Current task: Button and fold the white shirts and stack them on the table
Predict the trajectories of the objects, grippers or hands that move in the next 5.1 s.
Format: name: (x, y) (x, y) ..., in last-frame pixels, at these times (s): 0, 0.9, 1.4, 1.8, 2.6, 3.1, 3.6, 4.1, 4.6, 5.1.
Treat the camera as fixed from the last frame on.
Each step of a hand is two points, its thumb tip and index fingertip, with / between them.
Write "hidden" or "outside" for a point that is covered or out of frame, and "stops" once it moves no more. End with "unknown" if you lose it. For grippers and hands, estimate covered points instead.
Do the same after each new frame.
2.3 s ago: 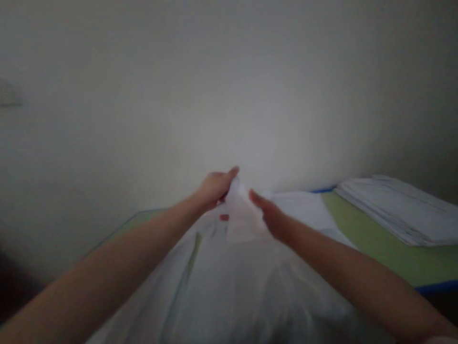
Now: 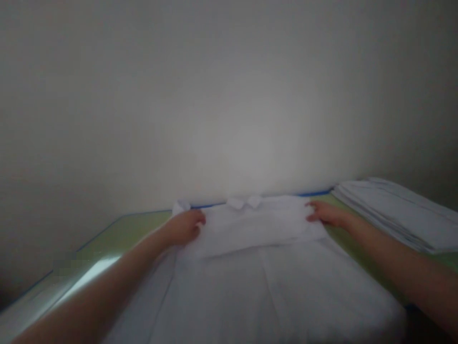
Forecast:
white long-sleeved collared shirt: (263, 277) (257, 272) (260, 267) (261, 270) stops
left hand: (197, 231)/(204, 228) (218, 209)/(219, 209) (258, 221)/(255, 214) (255, 211)/(247, 200) (258, 214)/(255, 211) (262, 212)/(256, 206) (260, 213)/(254, 205) (259, 212)/(257, 210) (261, 212)/(261, 212) (261, 213)/(260, 214)
right hand: (308, 219)/(304, 207) (279, 199)/(278, 186) (262, 218)/(259, 202) (271, 208)/(272, 204) (267, 211)/(266, 214) (262, 213)/(268, 204) (263, 215)/(266, 213) (268, 206)/(271, 208) (264, 209)/(263, 209) (266, 213)/(262, 211)

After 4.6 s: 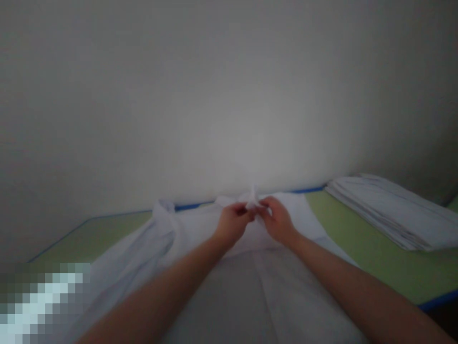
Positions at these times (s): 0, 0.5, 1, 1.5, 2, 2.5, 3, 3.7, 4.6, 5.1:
right hand: (259, 209)/(257, 208) (261, 212)/(257, 210) (261, 217)/(258, 219) (262, 214)/(261, 211) (262, 216)/(257, 210) (264, 214)/(260, 209) (262, 216)/(258, 213) (261, 215)/(263, 208) (253, 212)/(257, 215) (255, 213)/(256, 215)

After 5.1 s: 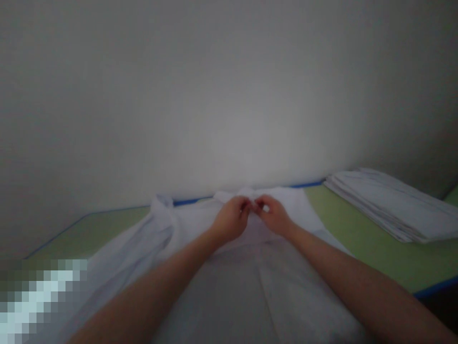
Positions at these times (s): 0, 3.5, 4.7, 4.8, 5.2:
left hand: (249, 207)/(251, 210) (280, 218)/(288, 210) (242, 216)/(236, 219) (241, 217)/(233, 220) (243, 219)/(237, 222)

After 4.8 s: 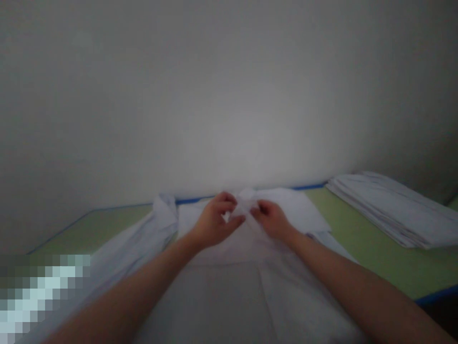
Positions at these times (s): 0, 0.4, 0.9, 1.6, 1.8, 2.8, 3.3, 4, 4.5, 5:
left hand: (243, 218)/(234, 220) (244, 220)/(239, 222) (246, 217)/(240, 224) (243, 223)/(238, 226) (243, 224)/(237, 228) (243, 226)/(244, 226) stops
right hand: (252, 210)/(251, 213) (248, 219)/(249, 220) (249, 217)/(250, 219) (250, 222)/(250, 225) (249, 225)/(251, 228) (249, 224)/(247, 224) (249, 223)/(248, 222) (250, 218)/(249, 221) (251, 222)/(252, 222) (251, 222)/(250, 222)

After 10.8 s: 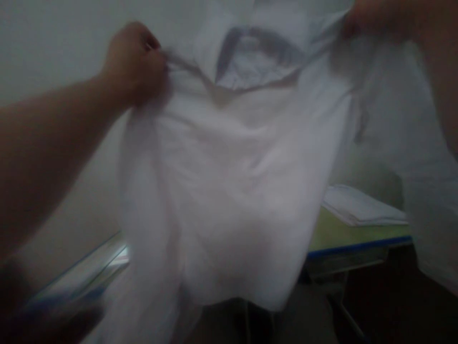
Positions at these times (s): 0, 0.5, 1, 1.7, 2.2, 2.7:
white long-sleeved collared shirt: (247, 191) (258, 216) (252, 222) (247, 223) (239, 220) (256, 216)
left hand: (163, 65)/(146, 62) (166, 88)/(149, 86) unknown
right hand: (357, 8)/(364, 34) (349, 34)/(370, 43) (303, 82)/(324, 82) (281, 161)/(292, 164) (293, 128)/(294, 139) (293, 156)/(298, 153)

